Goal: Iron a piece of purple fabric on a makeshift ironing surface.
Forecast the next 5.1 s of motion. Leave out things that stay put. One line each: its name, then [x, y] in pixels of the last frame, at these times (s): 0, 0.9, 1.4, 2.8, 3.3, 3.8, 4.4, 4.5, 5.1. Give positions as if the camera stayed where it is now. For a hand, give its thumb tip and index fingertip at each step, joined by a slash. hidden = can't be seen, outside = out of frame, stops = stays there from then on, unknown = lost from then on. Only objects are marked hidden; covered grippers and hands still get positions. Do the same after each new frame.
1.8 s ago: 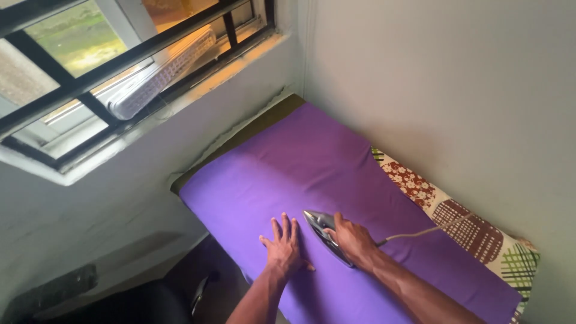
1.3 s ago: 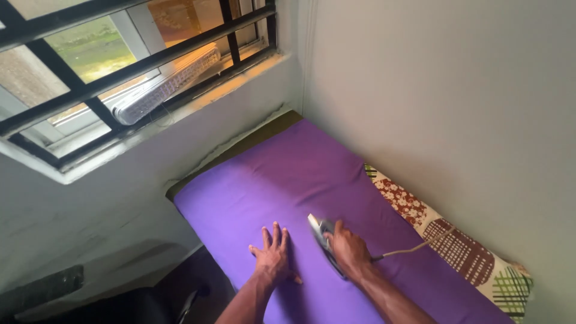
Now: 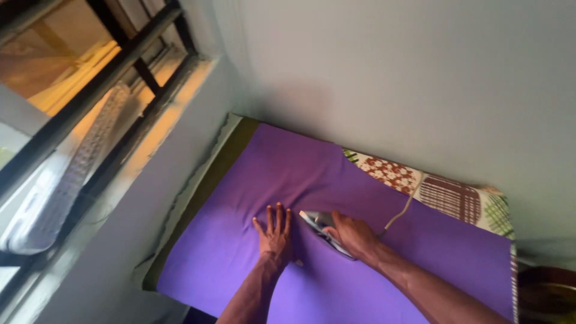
corded clothes iron: [327, 231] [343, 228] [355, 216] [359, 183] [370, 173] [345, 173] [348, 165] [350, 163] [330, 187]
left hand: [296, 255]/[287, 209] [299, 267]/[301, 207] [303, 269]/[302, 208] [322, 217]/[311, 171] [322, 216]/[311, 170] [310, 195]/[290, 158] [308, 196]/[288, 158] [309, 195]/[288, 158] [292, 198]/[275, 159]
right hand: [326, 225]/[339, 217] [343, 224]/[353, 219] [356, 209]/[365, 205] [358, 173]/[373, 176] [375, 167]/[382, 168] [343, 162]/[355, 165] [346, 154]/[361, 157] [348, 150]/[362, 153] [328, 181]/[343, 182]

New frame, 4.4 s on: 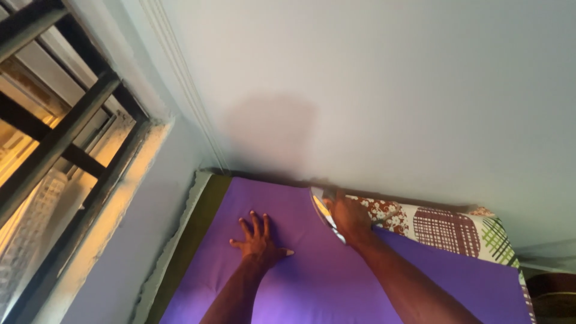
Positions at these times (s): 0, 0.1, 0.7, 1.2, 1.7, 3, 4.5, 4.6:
corded clothes iron: [328, 213] [329, 211] [314, 243] [302, 235] [302, 230] [329, 208] [275, 229] [269, 224]
left hand: [292, 254]/[264, 214] [292, 253]/[264, 214] [275, 260]/[250, 217] [269, 261]/[240, 218] [269, 261]/[241, 216] [270, 262]/[244, 213] [241, 263]/[212, 228] [238, 262]/[208, 228]
right hand: [324, 203]/[339, 201] [325, 198]/[340, 197] [309, 237]/[326, 233] [296, 231]/[310, 224] [296, 225]/[311, 218] [326, 195]/[341, 192] [268, 220]/[282, 215] [263, 213]/[277, 208]

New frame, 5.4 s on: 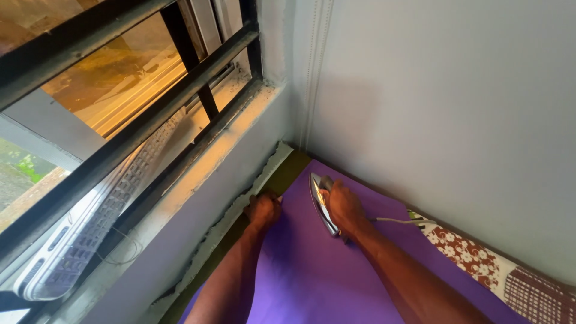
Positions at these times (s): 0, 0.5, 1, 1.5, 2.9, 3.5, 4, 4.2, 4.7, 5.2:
corded clothes iron: [325, 203] [316, 194] [306, 197] [299, 199] [296, 227] [292, 232] [291, 243] [287, 244] [279, 252] [287, 260]
left hand: [279, 200]/[272, 201] [282, 200]/[274, 198] [279, 198]/[273, 195] [279, 199]/[275, 195] [257, 227]/[256, 221] [264, 221]/[257, 219] [261, 225]/[251, 225] [262, 234]/[252, 233] [251, 240]/[249, 243] [251, 233]/[249, 235]
right hand: [321, 191]/[335, 192] [309, 182]/[325, 182] [301, 182]/[316, 182] [295, 188]/[310, 184] [292, 218]/[307, 212] [287, 222]/[303, 215] [287, 235]/[301, 227] [284, 236]/[297, 227] [276, 247]/[287, 236] [285, 253]/[296, 243]

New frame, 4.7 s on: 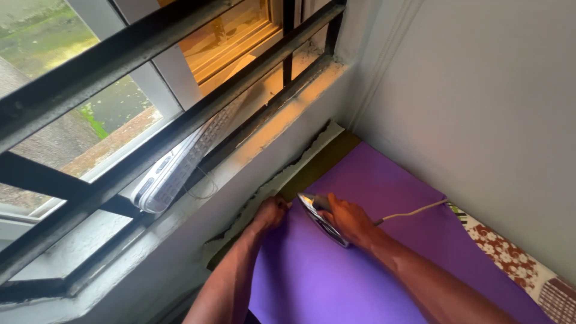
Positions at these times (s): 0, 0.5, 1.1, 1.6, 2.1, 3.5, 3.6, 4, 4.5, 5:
corded clothes iron: [322, 217] [329, 225] [326, 229] [317, 202] [324, 202] [355, 217] [355, 206] [356, 203] [370, 200] [357, 185]
left hand: [288, 205]/[286, 208] [287, 201]/[284, 202] [287, 201]/[283, 200] [287, 203]/[282, 200] [289, 200]/[283, 200] [300, 204]/[291, 197] [298, 199]/[292, 194] [308, 194]/[300, 196] [311, 191]/[302, 191] [309, 189]/[302, 192]
right hand: [320, 212]/[331, 204] [328, 219]/[339, 213] [329, 223]/[338, 216] [317, 194]/[328, 188] [323, 196]/[334, 189] [355, 210]/[368, 208] [355, 196]/[368, 197] [357, 192]/[369, 193] [370, 189]/[383, 191] [357, 182]/[370, 170]

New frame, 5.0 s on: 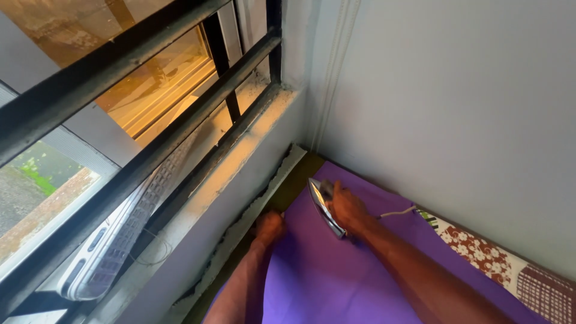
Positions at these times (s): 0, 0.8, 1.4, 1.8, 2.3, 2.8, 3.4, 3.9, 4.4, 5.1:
corded clothes iron: [328, 206] [329, 195] [330, 212] [314, 230] [308, 259] [302, 278] [294, 263] [291, 285] [287, 291] [287, 296]
left hand: [284, 214]/[278, 219] [276, 222]/[276, 212] [283, 204]/[275, 205] [279, 221]/[270, 215] [258, 243]/[250, 241] [237, 265]/[231, 263] [228, 273]/[225, 270] [271, 304]/[246, 278] [272, 312]/[238, 286] outside/[242, 290]
right hand: [327, 203]/[337, 190] [328, 197]/[338, 181] [329, 215]/[339, 197] [318, 231]/[320, 215] [312, 256]/[316, 244] [310, 273]/[309, 263] [296, 245]/[299, 254] [294, 282]/[297, 269] [289, 294]/[290, 269] [289, 300]/[291, 278]

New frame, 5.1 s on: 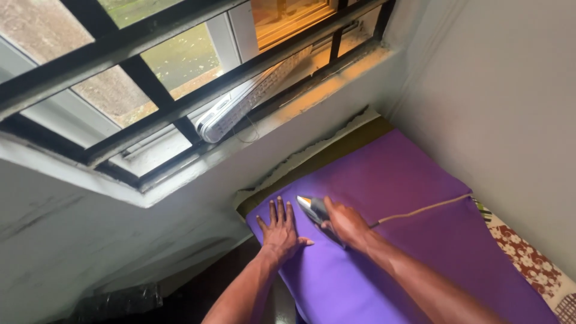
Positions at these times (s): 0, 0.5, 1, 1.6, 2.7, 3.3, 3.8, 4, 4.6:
corded clothes iron: [320, 219] [332, 198] [339, 198] [345, 207] [322, 195] [313, 195] [307, 195] [307, 192] [322, 191]
left hand: [314, 242]/[286, 202] [307, 249]/[289, 203] [314, 255]/[295, 206] [316, 261]/[295, 208] [314, 260]/[296, 202] [314, 237]/[283, 198] [300, 241]/[278, 198] stops
right hand: [321, 222]/[329, 207] [335, 193]/[341, 183] [347, 182]/[346, 188] [350, 198]/[348, 191] [326, 189]/[332, 185] [318, 183]/[320, 182] [309, 198]/[314, 181] [308, 196]/[315, 181] [325, 182]/[327, 180]

